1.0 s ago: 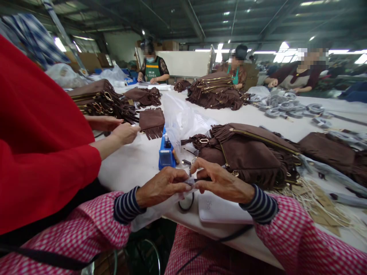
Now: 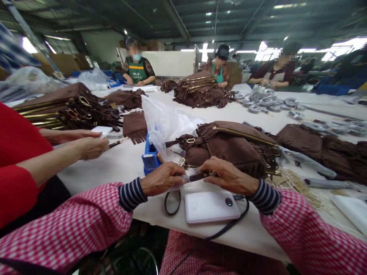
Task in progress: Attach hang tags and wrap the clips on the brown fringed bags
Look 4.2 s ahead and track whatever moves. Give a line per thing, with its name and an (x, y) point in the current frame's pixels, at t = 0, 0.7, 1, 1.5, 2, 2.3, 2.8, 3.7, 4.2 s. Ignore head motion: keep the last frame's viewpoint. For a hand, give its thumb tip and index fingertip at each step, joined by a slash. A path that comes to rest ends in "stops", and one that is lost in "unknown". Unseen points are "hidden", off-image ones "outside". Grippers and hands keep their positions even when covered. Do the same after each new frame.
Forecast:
clear plastic sleeve: (179, 182) (189, 174) (179, 174) (191, 171) (195, 170) (199, 170) (208, 168) (204, 169) (197, 172)
left hand: (188, 181)/(183, 186) (204, 170)/(200, 173) (179, 184)/(169, 182) (197, 180)/(187, 182) (205, 179)/(197, 181) (210, 178)/(200, 179) (219, 176)/(211, 177) (203, 171)/(197, 175) (196, 174)/(189, 179)
right hand: (205, 178)/(200, 173) (210, 172)/(207, 171) (210, 171)/(207, 171) (211, 173)/(207, 167) (210, 169)/(212, 171) (217, 169)/(215, 166) (220, 164)/(220, 167) (218, 164)/(220, 168) (199, 174)/(203, 175)

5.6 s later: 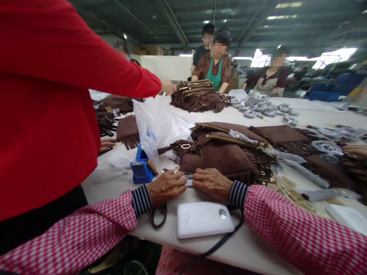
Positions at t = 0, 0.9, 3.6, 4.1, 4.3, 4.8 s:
brown fringed bag with wrist strap: (227, 160) (229, 162) (216, 167) (219, 166) (220, 166) (223, 165)
clear plastic sleeve: (189, 181) (189, 182) (194, 187) (192, 187) stops
left hand: (184, 190)/(181, 192) (184, 185)/(183, 181) (92, 164)/(89, 170) unknown
right hand: (196, 189)/(197, 190) (194, 192)/(196, 192) (129, 175)/(132, 176) (127, 174)/(135, 176) (118, 181)/(128, 183) (197, 184)/(205, 188)

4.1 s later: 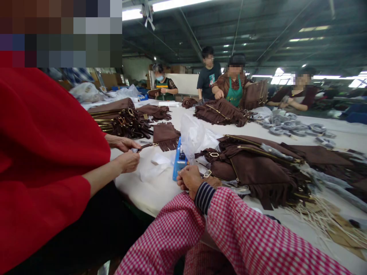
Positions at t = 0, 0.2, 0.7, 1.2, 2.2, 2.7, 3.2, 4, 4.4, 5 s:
brown fringed bag with wrist strap: (257, 172) (258, 172) (262, 172) (260, 170) (263, 170) (265, 167) (265, 165) (268, 169) (269, 167) (263, 162)
clear plastic sleeve: (229, 189) (229, 189) (228, 188) (227, 187) (227, 191) (233, 191) (235, 183) (227, 184) (233, 181) (230, 175)
right hand: (173, 168)/(179, 172) (172, 171)/(179, 175) (238, 184)/(243, 190) (232, 187)/(239, 193) (231, 190)/(233, 189) (232, 182)/(233, 190) (240, 184)/(234, 181) (239, 189)/(231, 184) (260, 190)/(248, 180) (270, 153)/(262, 150)

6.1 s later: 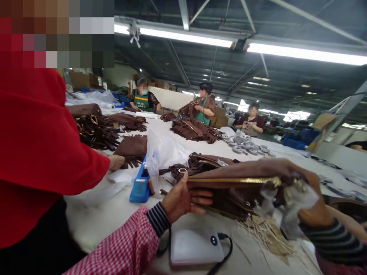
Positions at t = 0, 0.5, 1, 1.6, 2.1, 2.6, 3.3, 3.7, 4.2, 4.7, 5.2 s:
brown fringed bag with wrist strap: (247, 176) (219, 208) (218, 186) (264, 151) (206, 189) (204, 188) (210, 191) (210, 192) (209, 190) (212, 186) (209, 187)
clear plastic sleeve: (294, 210) outside (207, 264) (211, 170) hidden hidden (171, 184) (172, 185) (172, 183) (173, 178) (173, 178)
kraft hang tag with string: hidden hidden hidden hidden hidden hidden (252, 234) (237, 229) (208, 207) (210, 209) (207, 209)
left hand: (191, 172)/(206, 185) (209, 181)/(204, 173) (213, 161)/(211, 159) (217, 178)/(214, 190) unknown
right hand: (272, 181)/(259, 172) (252, 245)/(237, 213) (227, 179)/(218, 176) (256, 155)/(255, 147) (210, 197)/(211, 200) (247, 245)/(237, 242) (244, 226)/(247, 234) (243, 192)/(246, 197) (192, 186)/(195, 189) (185, 186)/(189, 188) (184, 186)/(185, 188)

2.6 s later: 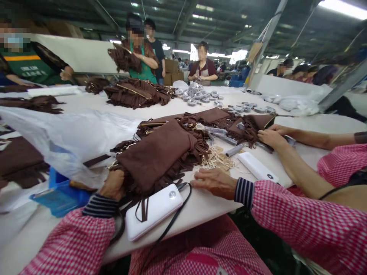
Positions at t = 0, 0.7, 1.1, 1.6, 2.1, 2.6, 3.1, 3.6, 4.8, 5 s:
clear plastic sleeve: hidden (107, 174) (110, 173) (112, 170) (108, 166) (105, 167) (106, 164) (107, 163) hidden hidden
kraft hang tag with string: hidden (202, 175) (183, 183) (151, 179) (154, 179) (152, 180) (146, 175) (144, 172) stops
left hand: (139, 165)/(137, 159) (106, 177)/(107, 174) (121, 176)/(115, 169) (119, 169)/(119, 174) (111, 162)/(113, 165) (106, 166)/(110, 164) (111, 168)/(114, 163) (110, 166)/(112, 162) (116, 171)/(113, 163) (114, 171)/(113, 163)
right hand: (201, 183)/(194, 184) (195, 172)/(198, 176) (183, 146)/(188, 150) (124, 166)/(133, 167) (116, 171)/(125, 170) (118, 170)/(122, 172) (119, 162)/(121, 165) (118, 159)/(122, 161) (116, 161)/(122, 164) (116, 161)/(123, 164)

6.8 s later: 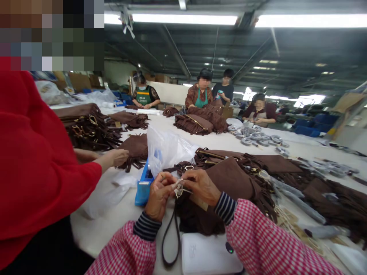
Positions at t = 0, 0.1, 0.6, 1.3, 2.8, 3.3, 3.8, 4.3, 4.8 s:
brown fringed bag with wrist strap: (221, 189) (224, 189) (224, 189) (219, 190) (222, 188) (222, 189) (222, 191) (216, 196) (213, 198)
kraft hang tag with string: (200, 201) (198, 198) (196, 197) (194, 197) (188, 191) (188, 182) (186, 181) (191, 180) (187, 181)
left hand: (178, 185)/(172, 178) (181, 186)/(179, 180) (184, 183)/(185, 184) (180, 181)/(181, 185) (174, 183)/(174, 180) (176, 180)/(174, 179) (180, 187)/(180, 180) (176, 181)/(172, 182) (175, 182)/(172, 183)
right hand: (182, 181)/(181, 186) (184, 179)/(183, 183) (182, 179)/(181, 183) (186, 180)/(188, 184) (193, 195)/(189, 193) (189, 177)/(188, 181) (186, 176)/(185, 180) (194, 175)/(194, 177) (191, 177)/(191, 179)

